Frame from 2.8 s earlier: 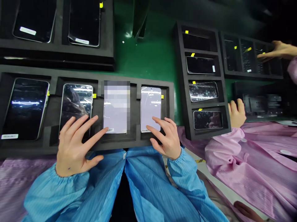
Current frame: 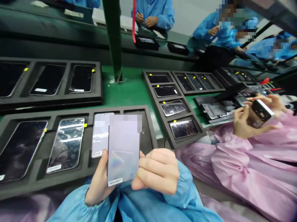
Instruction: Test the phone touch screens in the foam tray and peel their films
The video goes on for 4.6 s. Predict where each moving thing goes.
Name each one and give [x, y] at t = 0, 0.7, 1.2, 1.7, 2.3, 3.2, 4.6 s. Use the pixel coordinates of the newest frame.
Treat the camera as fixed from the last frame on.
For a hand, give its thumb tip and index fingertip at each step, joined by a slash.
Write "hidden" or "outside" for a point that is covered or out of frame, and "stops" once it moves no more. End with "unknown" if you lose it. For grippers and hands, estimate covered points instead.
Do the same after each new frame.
smartphone with lit test screen: [124, 150] [126, 156] [119, 142] [129, 146] [131, 154] [128, 155] [129, 148]
clear screen film with yellow tab: [124, 150] [126, 156] [119, 142] [129, 146] [117, 153] [122, 115] [115, 116]
left hand: [107, 145]/[132, 146] [108, 152]/[133, 153] [103, 137]/[131, 135] [116, 145]/[134, 143] [120, 146]/[145, 152] [114, 147]/[141, 149] [116, 146]/[139, 144]

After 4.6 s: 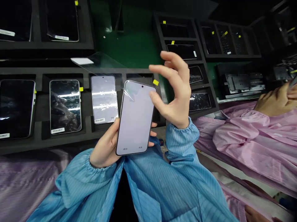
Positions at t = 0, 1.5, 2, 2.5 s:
clear screen film with yellow tab: [116, 73] [111, 108] [91, 92] [139, 117]

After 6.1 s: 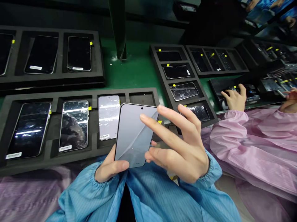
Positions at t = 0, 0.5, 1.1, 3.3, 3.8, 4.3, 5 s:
clear screen film with yellow tab: [138, 142] [136, 145] [135, 142] [131, 155] [131, 154] [130, 156] [131, 153]
left hand: [124, 161]/[133, 140] [124, 158]/[133, 138] [125, 159]/[131, 139] [127, 158]/[143, 141] [128, 162]/[147, 146] [126, 161]/[146, 143] [104, 139]/[135, 133]
right hand: [149, 153]/[158, 159] [152, 172]/[147, 155] [146, 138]/[143, 118] [120, 210]/[121, 190] [167, 174]/[150, 160] [157, 123]/[152, 103] [151, 125]/[150, 98]

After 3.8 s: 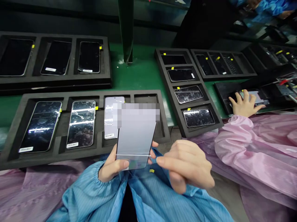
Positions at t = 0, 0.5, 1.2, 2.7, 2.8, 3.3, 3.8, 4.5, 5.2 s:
smartphone with lit test screen: [135, 137] [135, 136] [136, 133] [151, 116] stops
smartphone with lit test screen: [112, 117] [112, 117] [112, 117] [112, 117] [112, 117] [112, 117] [112, 117] [133, 116] [125, 124]
clear screen film with yellow tab: [135, 154] [134, 156] [135, 153] [151, 116] stops
clear screen film with yellow tab: [112, 117] [112, 117] [112, 117] [112, 117] [112, 117] [120, 117] [126, 117] [132, 116] [125, 132]
left hand: [132, 161]/[151, 146] [131, 159]/[150, 143] [110, 137]/[139, 134] [110, 117]/[113, 107] [108, 118]/[106, 108] [110, 113]/[109, 105] [123, 120]/[112, 105] [117, 111]/[127, 109] [104, 114]/[134, 116]
right hand: [171, 174]/[154, 159] [162, 124]/[157, 104] [155, 126]/[155, 100] [141, 108]/[140, 102] [129, 105]/[131, 104] [130, 102]/[132, 107] [130, 109]/[132, 112] [129, 121]/[130, 123] [138, 152]/[136, 155]

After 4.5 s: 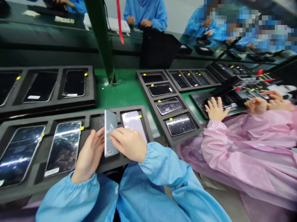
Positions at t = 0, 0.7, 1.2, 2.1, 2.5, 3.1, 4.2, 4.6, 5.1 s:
smartphone with lit test screen: [111, 133] [96, 142] [99, 147] [90, 150] [95, 147] [100, 147] [98, 151] [95, 151] [100, 148]
clear screen film with yellow tab: [112, 133] [96, 149] [95, 169] [96, 179] [97, 179] [96, 162] [87, 119] [88, 120] [77, 121]
left hand: [98, 129]/[109, 127] [82, 135]/[115, 132] [89, 148]/[114, 144] [86, 151]/[115, 143] [81, 153]/[116, 145] [91, 147]/[111, 138] [93, 142]/[124, 136] [91, 143]/[123, 137] [93, 145]/[120, 137]
right hand: [110, 138]/[112, 140] [109, 166]/[109, 171] [124, 167]/[127, 172] [124, 172]/[126, 178] [125, 173]/[127, 180] [117, 165]/[121, 176] [124, 129]/[115, 118] [124, 130]/[116, 118] [108, 144]/[112, 115]

